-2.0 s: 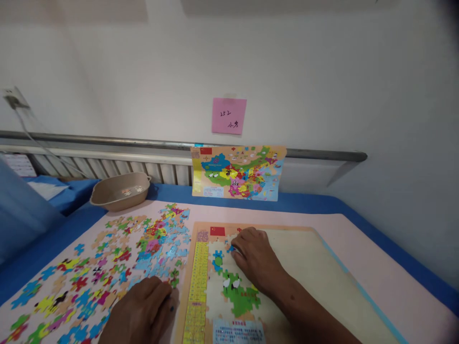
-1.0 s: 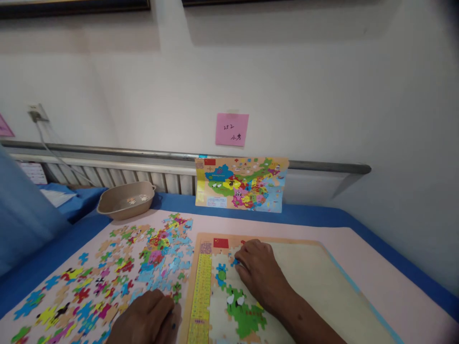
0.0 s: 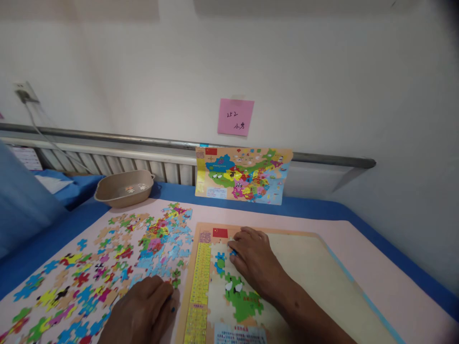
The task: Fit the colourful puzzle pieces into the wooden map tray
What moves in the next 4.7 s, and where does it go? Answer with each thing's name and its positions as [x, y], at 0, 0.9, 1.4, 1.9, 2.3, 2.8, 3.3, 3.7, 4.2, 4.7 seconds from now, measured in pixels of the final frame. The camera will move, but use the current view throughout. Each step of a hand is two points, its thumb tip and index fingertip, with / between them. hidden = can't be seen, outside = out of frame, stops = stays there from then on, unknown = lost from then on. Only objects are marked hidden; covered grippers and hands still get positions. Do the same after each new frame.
right hand: [232, 254]/[228, 250] [232, 253]/[228, 251] [231, 253]/[228, 249] [232, 253]/[227, 247] [235, 250]/[236, 252] [239, 252]/[236, 253] [235, 251]/[236, 252] [237, 251]/[235, 250] [238, 250]/[236, 252] [238, 247]/[235, 250]

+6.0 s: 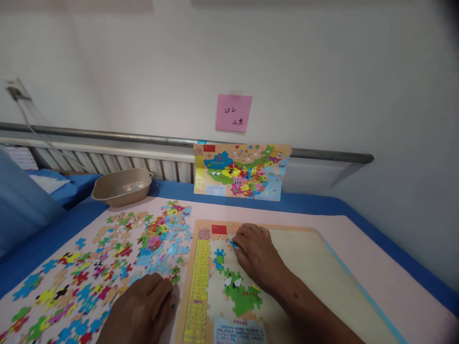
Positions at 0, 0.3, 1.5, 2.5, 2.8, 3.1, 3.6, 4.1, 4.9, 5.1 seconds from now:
small blue puzzle piece: [233, 245] [235, 246] [234, 247] [233, 246] [233, 246] [236, 242] [233, 242] [228, 244] [224, 248] [224, 248]
left hand: [173, 293]/[172, 299] [173, 292]/[172, 299] [173, 291]/[172, 300] [173, 291]/[172, 300] [171, 292]/[171, 299] [160, 286]/[165, 280] [198, 240]/[201, 247] [210, 242]/[213, 248] [217, 245]/[214, 253] [216, 247]/[213, 253]
right hand: [237, 247]/[235, 248] [236, 248]/[237, 249] [240, 249]/[237, 250] [238, 248]/[236, 249] [238, 247]/[236, 249] [243, 244]/[240, 246] [238, 246]/[237, 247] [234, 247]/[230, 246] [230, 250]/[226, 250] [229, 255]/[225, 247]

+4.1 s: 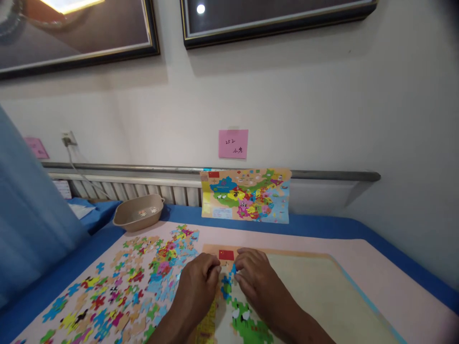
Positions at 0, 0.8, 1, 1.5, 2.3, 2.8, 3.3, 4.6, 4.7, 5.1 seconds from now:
left hand: [215, 267]/[219, 274] [222, 271]/[220, 280] [222, 273]/[219, 280] [221, 274]/[218, 282] [219, 273]/[220, 284] [219, 287]/[222, 294] [227, 285]/[232, 285] [231, 289]/[234, 285] stops
right hand: [240, 273]/[235, 272] [235, 276]/[231, 276] [235, 282]/[230, 273] [236, 282]/[230, 272] [240, 277]/[239, 273] stops

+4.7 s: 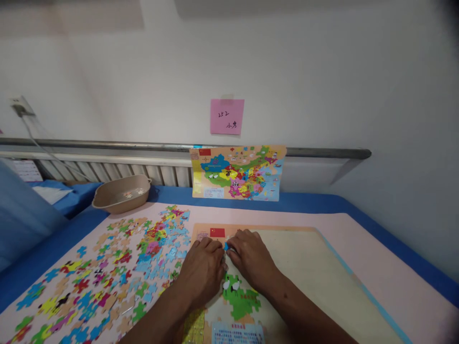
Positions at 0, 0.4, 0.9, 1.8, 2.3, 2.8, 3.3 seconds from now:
left hand: [222, 263]/[224, 260] [223, 262]/[226, 258] [223, 262]/[224, 261] [222, 260]/[223, 258] [219, 260]/[223, 257] [218, 253]/[223, 253] [219, 255]/[223, 253]

